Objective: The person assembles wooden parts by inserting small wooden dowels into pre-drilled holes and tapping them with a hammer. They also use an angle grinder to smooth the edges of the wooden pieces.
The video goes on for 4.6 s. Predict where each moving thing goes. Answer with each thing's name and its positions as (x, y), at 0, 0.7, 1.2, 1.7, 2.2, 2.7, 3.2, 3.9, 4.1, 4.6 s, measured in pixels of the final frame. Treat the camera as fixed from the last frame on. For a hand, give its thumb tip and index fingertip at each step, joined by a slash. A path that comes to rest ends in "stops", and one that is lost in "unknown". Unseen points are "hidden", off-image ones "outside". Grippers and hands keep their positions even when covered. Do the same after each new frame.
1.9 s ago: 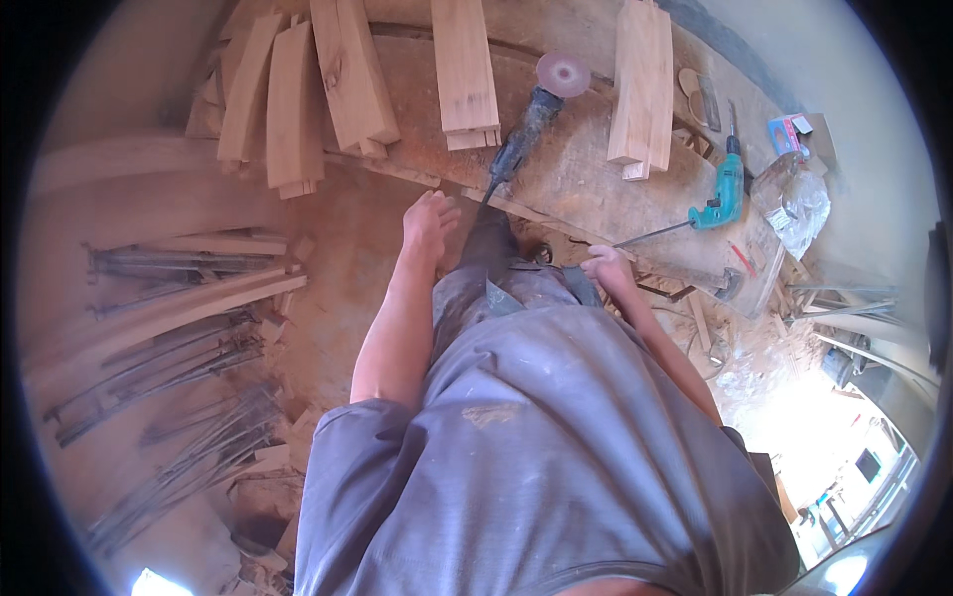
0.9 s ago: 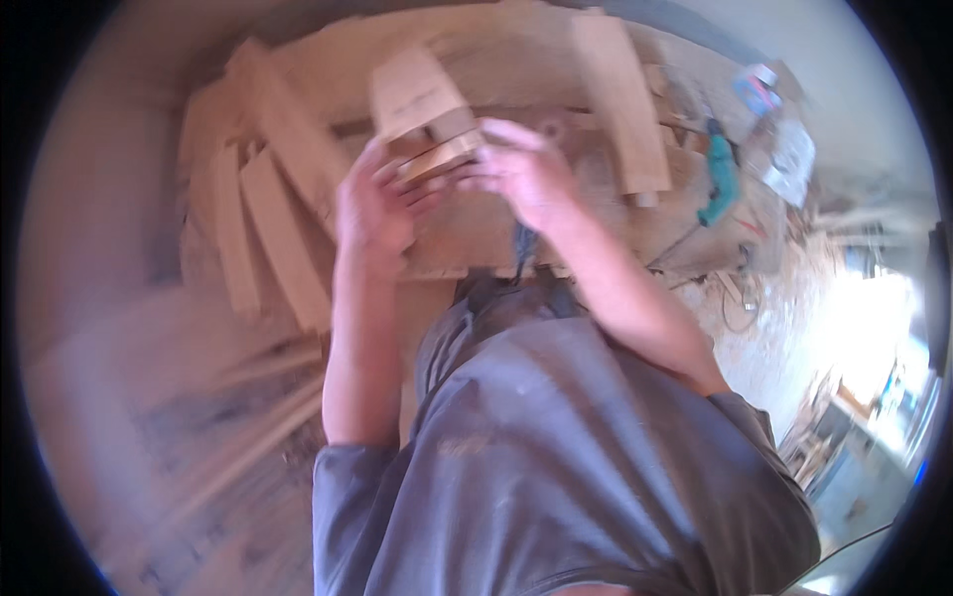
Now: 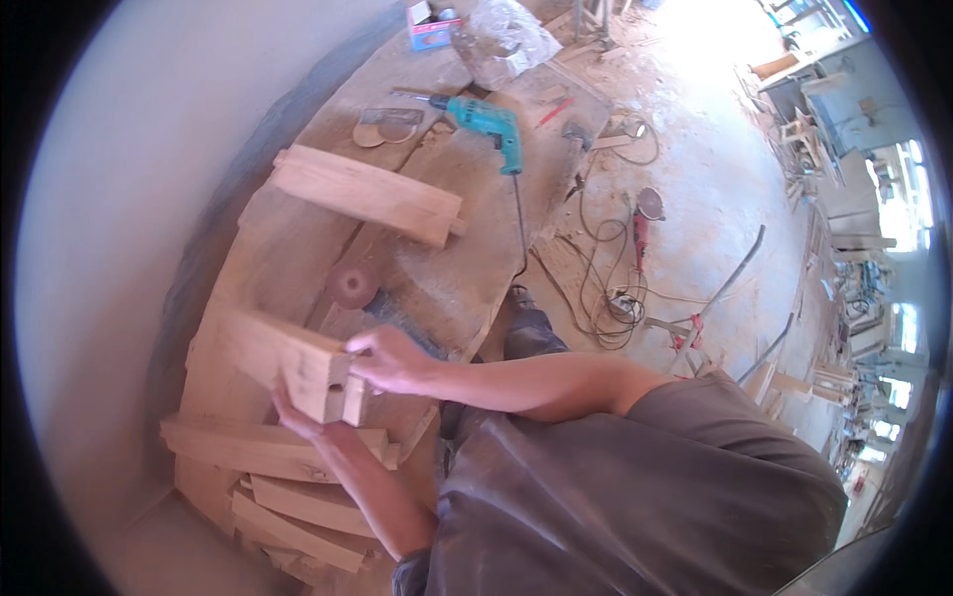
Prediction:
wooden block with slotted end: (290, 362) (412, 240) (439, 221) (392, 230) (325, 355) (340, 351) (336, 350) (284, 356) (268, 344) (330, 281)
angle grinder with sanding disc: (390, 317) (390, 317) (390, 317) (390, 317) (390, 317) (393, 298) (431, 303) (453, 363) (345, 388) (334, 403)
left hand: (277, 382)/(287, 356) (431, 253)/(409, 252) (477, 243)/(433, 255) (438, 264)/(395, 282) (358, 357)/(327, 374) (389, 355)/(346, 367) (407, 368)/(362, 382) (335, 396)/(311, 397) (331, 397)/(299, 388) (384, 339)/(349, 338)
right hand: (356, 365)/(346, 354) (537, 262)/(523, 261) (557, 235)/(537, 229) (523, 250)/(505, 247) (453, 299)/(447, 293) (415, 300)/(415, 289) (447, 287)/(444, 280) (420, 348)/(411, 334) (370, 386)/(362, 361) (420, 300)/(411, 319)

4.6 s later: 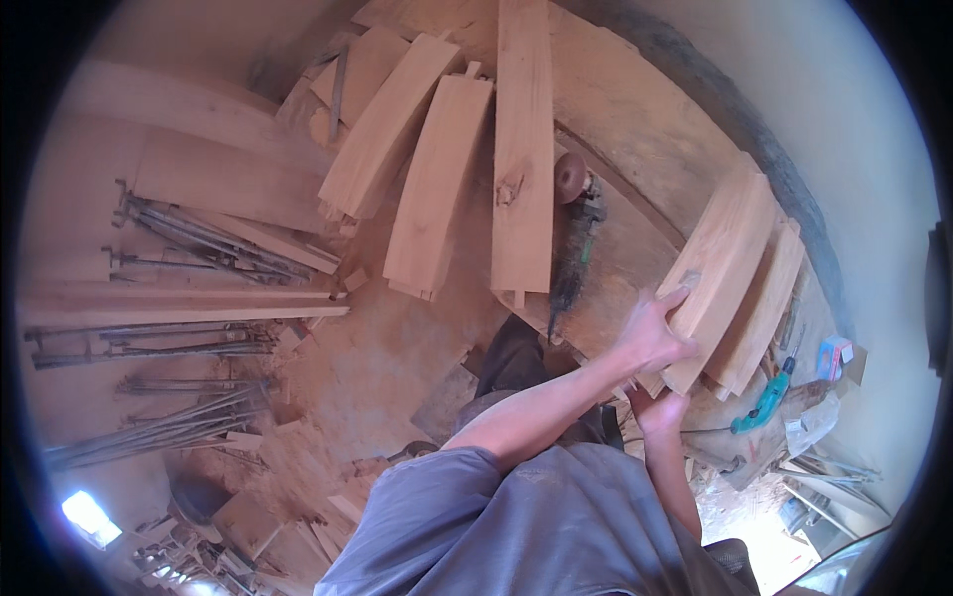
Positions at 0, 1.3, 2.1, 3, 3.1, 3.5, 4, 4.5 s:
wooden block with slotted end: (715, 271) (698, 303) stops
wooden plank with tenoned ends: (439, 182) (447, 171) (437, 205) (430, 189) (420, 185) (417, 189) (370, 98) (401, 69)
left hand: (692, 351)/(677, 292) (454, 244)/(417, 203) (430, 289)/(399, 248) (442, 257)/(398, 215) (436, 242)/(393, 204) (436, 247)/(394, 204) (365, 169)/(319, 127) (368, 124)/(340, 84)
right hand: (686, 363)/(661, 342) (655, 426)/(644, 426) (625, 385)/(624, 382) (618, 374)/(619, 368) (623, 368)/(624, 364) (631, 329)/(633, 324) (498, 165)/(522, 119) (484, 168)/(504, 125)

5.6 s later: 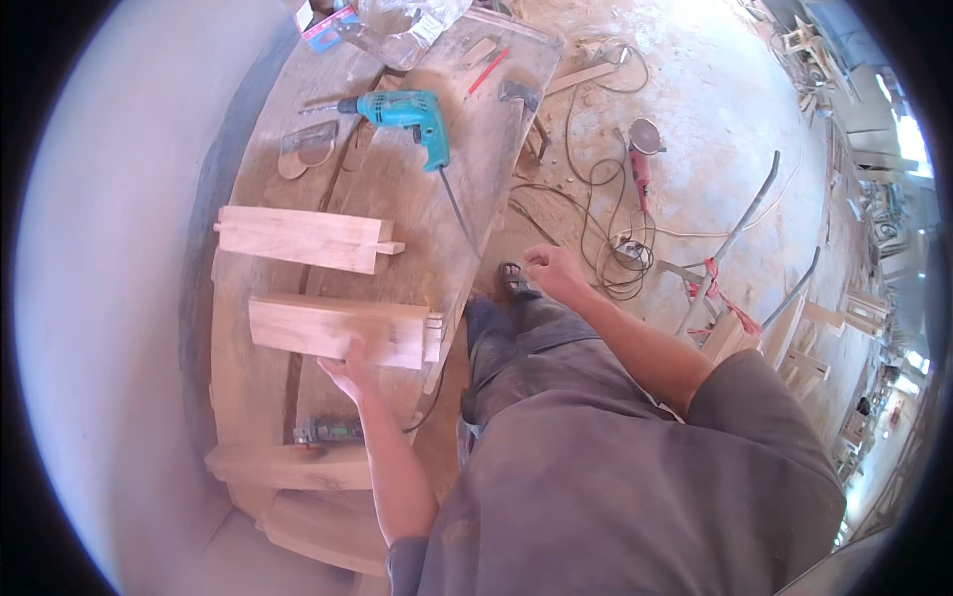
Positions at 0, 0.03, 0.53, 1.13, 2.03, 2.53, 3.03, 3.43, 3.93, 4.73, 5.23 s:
wooden block with slotted end: (345, 331) (345, 331) (346, 328) (343, 330) (352, 328) (307, 349) (291, 370) (291, 371) (277, 386) (289, 388) (277, 367)
small flat wooden dowel: (478, 52) (478, 52) (478, 52) (469, 145) (456, 314) (421, 318) (354, 374) (333, 379) (320, 392) (292, 435) (303, 461)
left hand: (358, 339)/(325, 355) (354, 331)/(321, 351) (355, 313)/(324, 346) (357, 326)/(327, 356) (370, 301)/(322, 343) (264, 363)/(273, 343) (251, 392)/(256, 364) (248, 396)/(253, 366) (246, 412)/(248, 373) (259, 414)/(255, 389) (254, 404)/(258, 368)
right hand: (528, 270)/(525, 261) (528, 267)/(526, 258) (515, 119)/(507, 111) (488, 60)/(477, 54) (461, 319)/(455, 322) (429, 324)/(420, 323) (364, 376)/(353, 347) (340, 380)/(330, 354) (332, 392)/(319, 368) (309, 415)/(287, 400) (321, 444)/(310, 422)

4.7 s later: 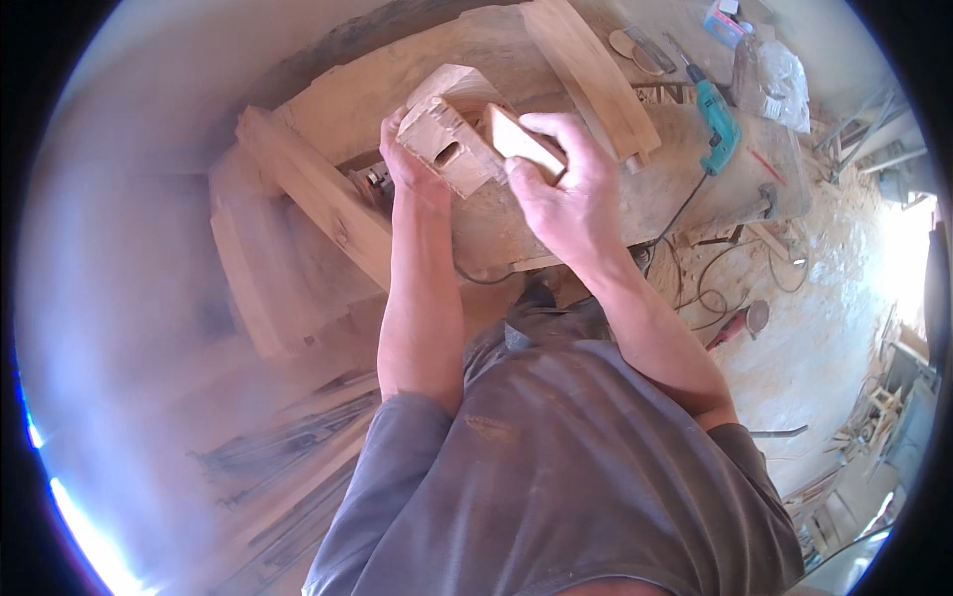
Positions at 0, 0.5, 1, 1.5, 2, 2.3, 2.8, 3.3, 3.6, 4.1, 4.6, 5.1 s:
wooden block with slotted end: (451, 131) (467, 107) (497, 117) (534, 137) (531, 174) (524, 177) (531, 165) (525, 174) stops
angle grinder with sanding disc: (375, 185) (375, 185) (375, 185) (375, 185) (375, 185) (375, 185) (375, 185) (375, 185) (401, 205) (427, 232) (598, 284) (695, 310)
small flat wooden dowel: (523, 145) (494, 173) (538, 183) (614, 224) (665, 248) (664, 234) (606, 193) (548, 192) stops
left hand: (397, 113)/(425, 95) (412, 100)/(444, 89) (446, 101)/(471, 91) (532, 115)/(515, 121) (563, 196)/(501, 163) (557, 207)/(502, 173) (617, 202)/(606, 210) (547, 210)/(529, 189) (441, 214)/(402, 196) (441, 234)/(414, 219) (588, 286)/(606, 279) (692, 290)/(691, 309)
right hand: (521, 159)/(531, 124) (488, 190)/(519, 163) (532, 187)/(566, 178) (613, 230)/(623, 230) (658, 261)/(659, 242) (657, 248)/(666, 232) (651, 235)/(644, 220) (615, 246)/(611, 237) (607, 291)/(606, 285) (539, 311)/(542, 289) (600, 353)/(596, 301) (671, 355)/(666, 323)

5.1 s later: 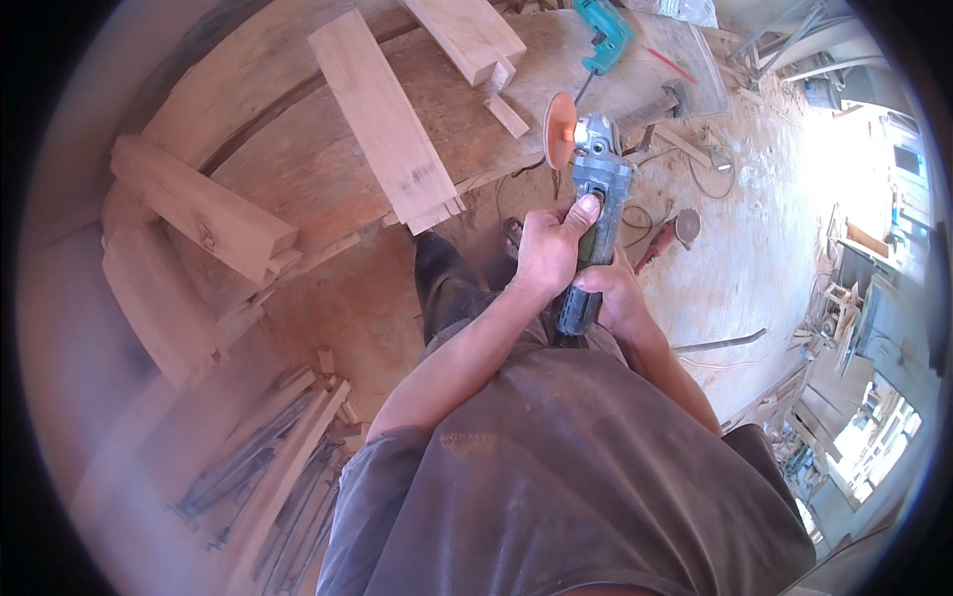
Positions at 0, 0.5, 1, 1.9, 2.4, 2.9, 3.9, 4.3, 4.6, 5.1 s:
angle grinder with sanding disc: (591, 216) (651, 227) (660, 225) (512, 184) (505, 183) (532, 185) (504, 183) stops
small flat wooden dowel: (506, 116) (506, 116) (508, 124) (410, 157) (410, 160) stops
left hand: (588, 195)/(595, 220) (556, 168)/(551, 187) (513, 143)/(505, 158) (403, 174)/(401, 155) (404, 171)/(408, 157) (399, 179)/(394, 161) (399, 189)/(394, 170) (400, 186)/(397, 171) stops
right hand: (578, 279)/(566, 243) (629, 273)/(622, 249) (641, 277)/(632, 255) (531, 233)/(537, 231) (523, 233)/(529, 220) (538, 232)/(544, 218) (518, 235)/(530, 216) stops

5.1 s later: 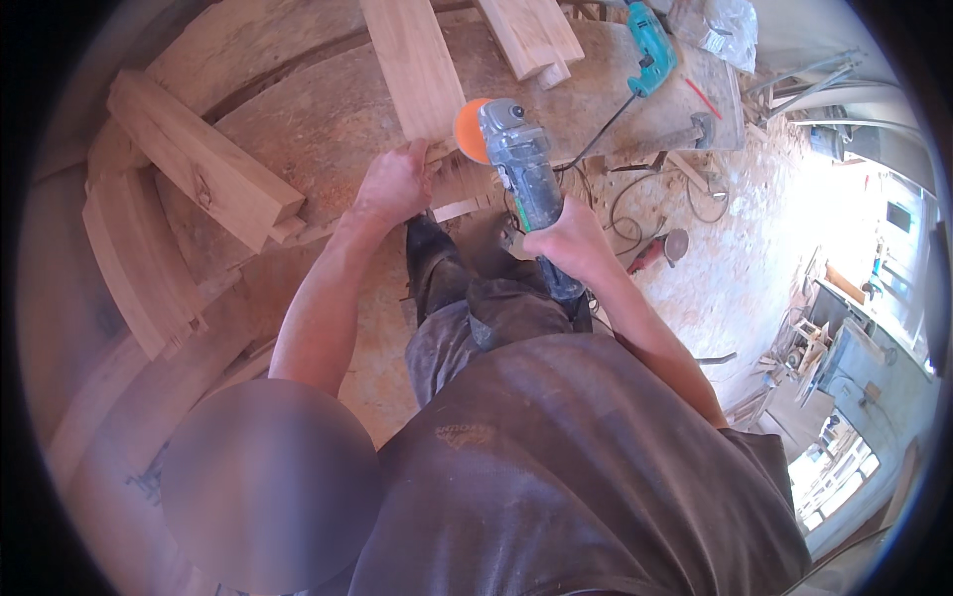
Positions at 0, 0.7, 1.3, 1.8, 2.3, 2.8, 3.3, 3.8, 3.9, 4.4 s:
angle grinder with sanding disc: (530, 189) (564, 189) (555, 192) (530, 187) (541, 188) (532, 187) (591, 176) (581, 199) (571, 202) (538, 196)
small flat wooden dowel: (439, 150) (445, 146) (434, 130) (437, 137) (443, 141) (444, 137) (413, 120) (451, 139) stops
left hand: (428, 167)/(422, 151) (428, 159)/(420, 164) (422, 153)/(416, 129) (424, 142)/(426, 131) (427, 146)/(429, 136) (432, 151)/(429, 143) (418, 128)/(388, 139) (441, 154)/(442, 126) stops
right hand: (534, 241)/(549, 219) (552, 231)/(561, 224) (548, 238)/(556, 222) (531, 239)/(543, 220) (534, 235)/(545, 222) (530, 237)/(541, 220) (573, 216)/(579, 209) (564, 239)/(570, 225) (557, 244)/(562, 228) (532, 245)/(541, 220)

